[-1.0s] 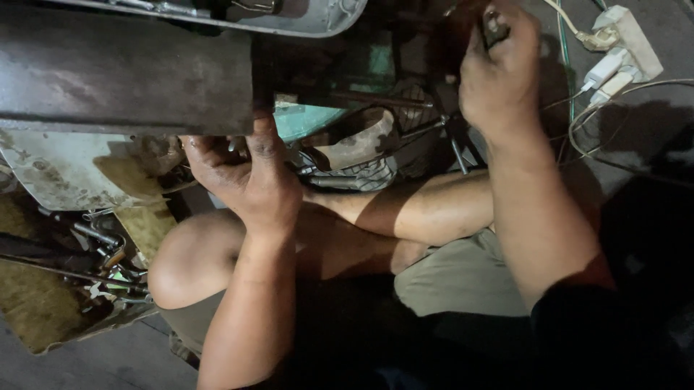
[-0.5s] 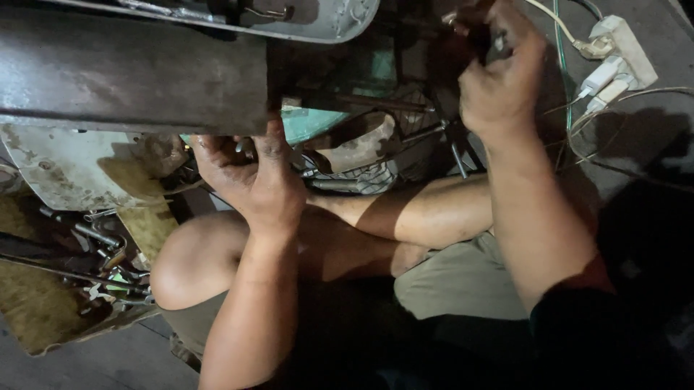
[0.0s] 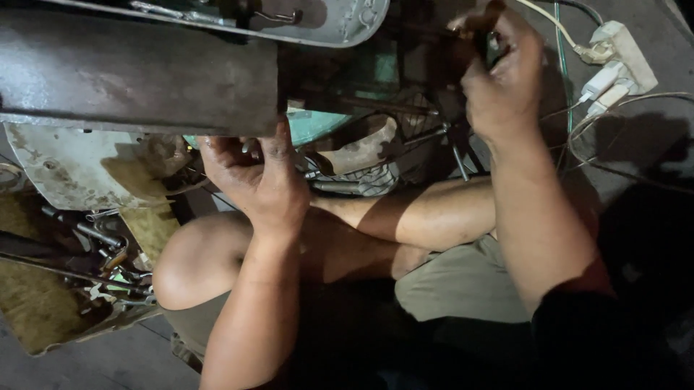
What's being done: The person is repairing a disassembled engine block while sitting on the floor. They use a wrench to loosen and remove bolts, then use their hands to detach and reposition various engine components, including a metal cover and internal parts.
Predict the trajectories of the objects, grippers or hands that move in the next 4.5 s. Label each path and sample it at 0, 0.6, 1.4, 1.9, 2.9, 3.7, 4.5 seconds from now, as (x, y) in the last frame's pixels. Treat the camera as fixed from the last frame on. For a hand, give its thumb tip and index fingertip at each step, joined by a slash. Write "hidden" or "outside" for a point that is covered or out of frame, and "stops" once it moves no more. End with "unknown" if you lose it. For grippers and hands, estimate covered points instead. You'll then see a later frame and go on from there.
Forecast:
small metal socket wrench: (494, 46) (505, 37) (514, 46) (514, 45) (508, 44) (500, 35) hidden
right hand: (461, 46)/(476, 21) (469, 36)/(480, 19) (469, 49)/(496, 17) (448, 50)/(470, 18) (465, 39)/(488, 17) (478, 25)/(480, 20) (462, 19)/(441, 13)

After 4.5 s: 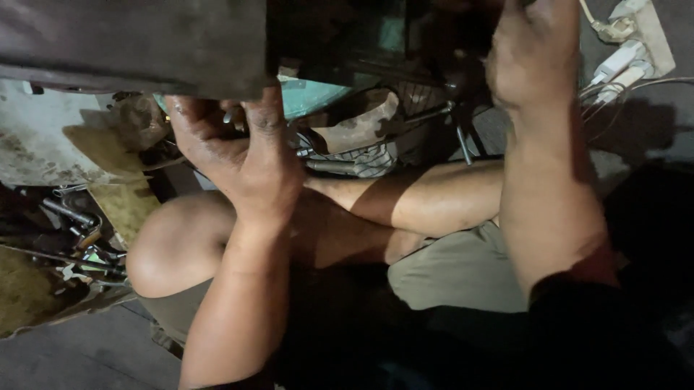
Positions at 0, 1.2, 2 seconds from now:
left hand: (262, 86)/(230, 74) (236, 90)/(218, 87) (411, 244)/(405, 205)
right hand: outside (513, 27)/(520, 20) (630, 220)/(618, 195)

